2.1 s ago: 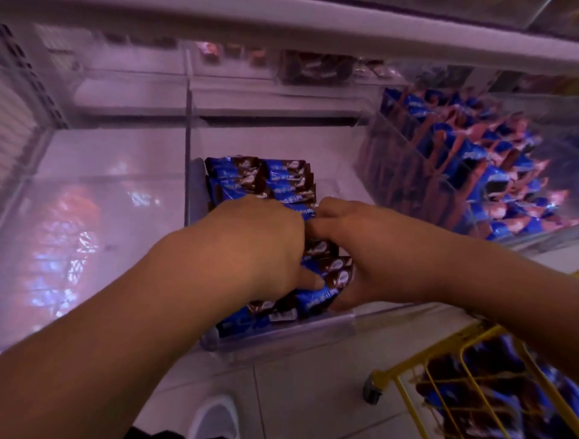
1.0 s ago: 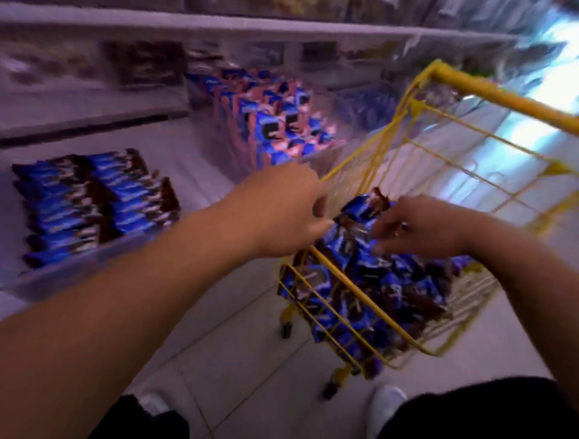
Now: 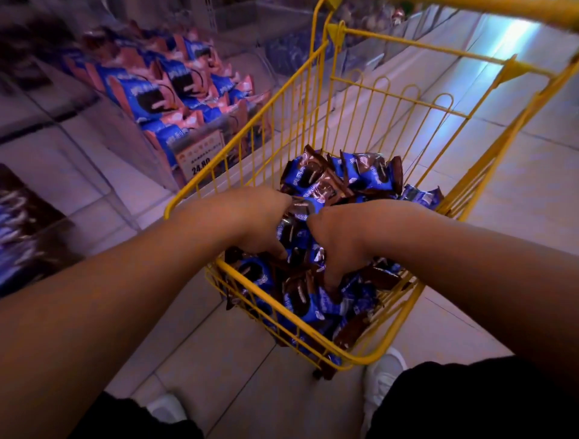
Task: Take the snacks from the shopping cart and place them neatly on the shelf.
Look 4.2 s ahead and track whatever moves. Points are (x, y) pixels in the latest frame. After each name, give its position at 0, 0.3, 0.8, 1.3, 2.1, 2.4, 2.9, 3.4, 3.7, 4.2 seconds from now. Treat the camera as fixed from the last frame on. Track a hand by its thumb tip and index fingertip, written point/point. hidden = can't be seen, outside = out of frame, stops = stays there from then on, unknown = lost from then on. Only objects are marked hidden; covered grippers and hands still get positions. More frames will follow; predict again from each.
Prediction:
bunch of blue and brown snack packets: hidden (286, 207) (265, 179) (268, 192) (259, 149) (215, 145) outside outside outside outside
blue and brown snack packet: hidden hidden (345, 179) (328, 162) (316, 129) (287, 116) outside outside outside outside
left hand: (288, 258)/(288, 213) (286, 235)/(282, 192) (275, 167)/(288, 170) (298, 132)/(316, 187) (272, 153)/(307, 131) (244, 133)/(272, 132) outside outside outside outside
right hand: (325, 288)/(314, 239) (331, 298)/(318, 245) (329, 169)/(313, 174) (313, 148)/(296, 137) (321, 155)/(316, 73) (286, 138)/(276, 79) outside outside outside outside

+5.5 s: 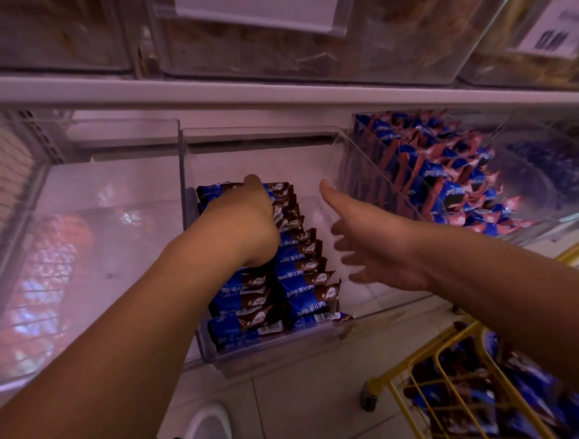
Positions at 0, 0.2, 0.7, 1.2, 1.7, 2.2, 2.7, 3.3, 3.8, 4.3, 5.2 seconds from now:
bunch of blue and brown snack packets: (280, 215) (286, 217) (319, 226) (345, 240) (337, 228) (351, 239) (307, 190) (306, 193) (300, 189) stops
left hand: (273, 246)/(253, 190) (280, 247)/(262, 189) (330, 261)/(297, 184) (392, 269)/(342, 205) (355, 192)/(373, 209) (365, 228)/(367, 223) (286, 278)/(284, 220) (282, 283)/(284, 224) outside (529, 404)/(525, 339) (527, 399)/(519, 355)
right hand: (318, 184)/(319, 218) (327, 200)/(310, 280) (332, 243)/(292, 179) (362, 257)/(338, 218) (361, 201)/(364, 185) (357, 256)/(326, 222) (309, 207)/(308, 177) (311, 206)/(298, 174) outside outside outside

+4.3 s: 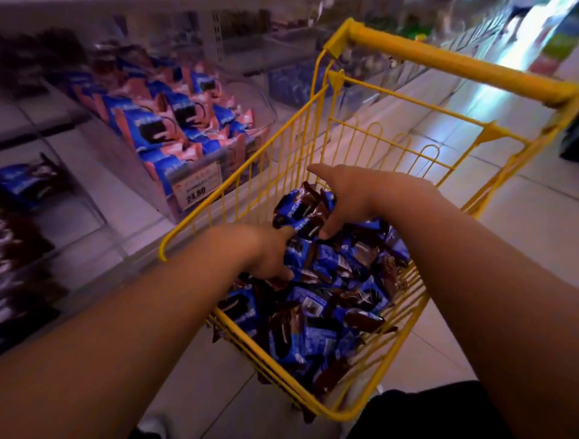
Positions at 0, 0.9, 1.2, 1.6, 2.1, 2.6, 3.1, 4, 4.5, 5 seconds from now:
bunch of blue and brown snack packets: hidden (313, 217) (309, 198) (286, 176) (284, 204) (276, 207) (192, 262) outside (24, 191) (40, 201)
left hand: (291, 276)/(291, 227) (267, 275)/(271, 242) (280, 200)/(279, 179) (272, 155)/(286, 191) (253, 182)/(298, 208) (279, 191)/(300, 210) (184, 329)/(224, 281) outside outside outside/(6, 234)
right hand: (323, 238)/(309, 161) (317, 234)/(320, 214) (353, 209)/(339, 200) (329, 184)/(286, 156) (334, 216)/(294, 188) (315, 215)/(286, 171) (208, 325)/(145, 208) outside (43, 214)/(31, 174) (65, 222)/(18, 170)

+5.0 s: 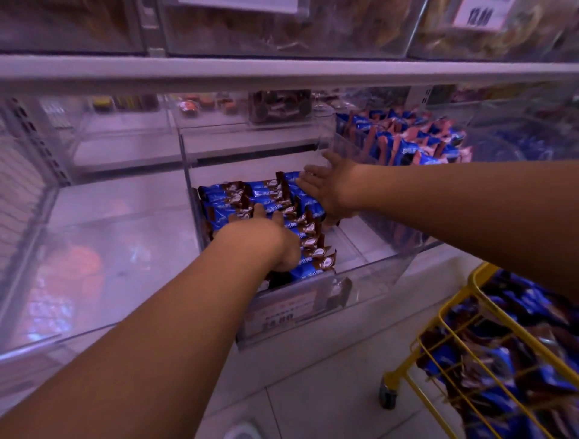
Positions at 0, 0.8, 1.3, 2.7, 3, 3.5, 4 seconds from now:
bunch of blue and brown snack packets: hidden hidden hidden outside outside outside (552, 243)
left hand: (284, 249)/(285, 222) (563, 370)/(538, 318) (504, 370)/(493, 339) outside outside outside (556, 305)/(546, 211)
right hand: (318, 225)/(297, 178) outside/(548, 302) (557, 421)/(567, 389) outside outside outside (562, 289)/(544, 226)

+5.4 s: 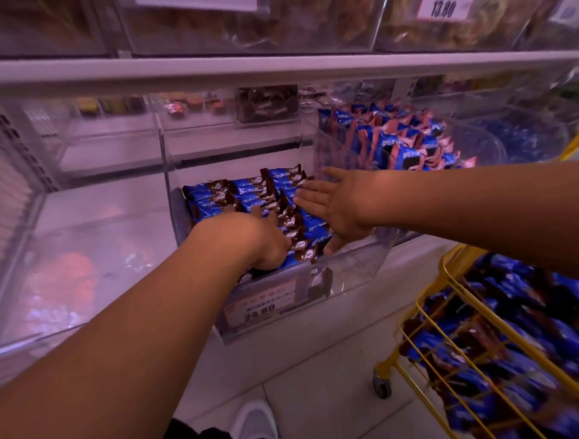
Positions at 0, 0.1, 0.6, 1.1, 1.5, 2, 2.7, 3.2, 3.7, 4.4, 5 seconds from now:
bunch of blue and brown snack packets: hidden hidden hidden hidden hidden (569, 286) outside outside outside outside (347, 179)
left hand: (282, 244)/(281, 220) (297, 229)/(277, 217) outside/(553, 299) (502, 366)/(518, 318) (515, 368)/(533, 329) (559, 275)/(556, 297) outside outside outside/(568, 258) (574, 294)/(564, 226) (349, 208)/(348, 178)
right hand: (322, 245)/(295, 195) (324, 227)/(301, 179) outside/(566, 319) outside/(575, 280) outside/(553, 297) outside outside outside outside outside/(578, 212) (357, 217)/(330, 164)

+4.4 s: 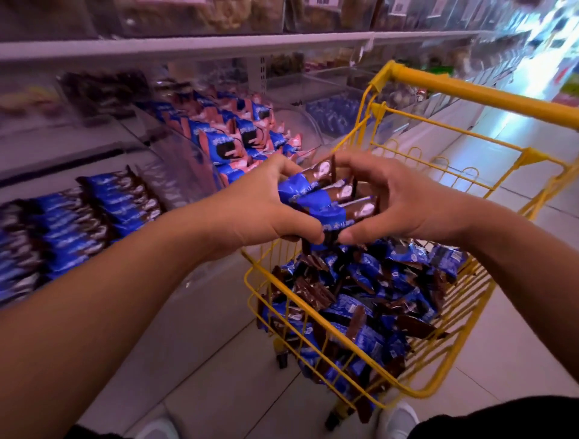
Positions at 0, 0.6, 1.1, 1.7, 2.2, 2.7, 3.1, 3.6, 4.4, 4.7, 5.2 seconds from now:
bunch of blue and brown snack packets: (326, 201) (112, 178) (130, 211) (148, 242) (156, 250) (156, 255) (156, 260) (156, 260) (156, 260) hidden hidden
blue snack packet with barcode: hidden hidden hidden hidden hidden hidden hidden hidden (342, 321) (330, 250) (324, 230)
left hand: (317, 244)/(310, 188) (118, 209)/(118, 177) unknown
right hand: (340, 240)/(317, 174) (121, 217)/(92, 165) unknown

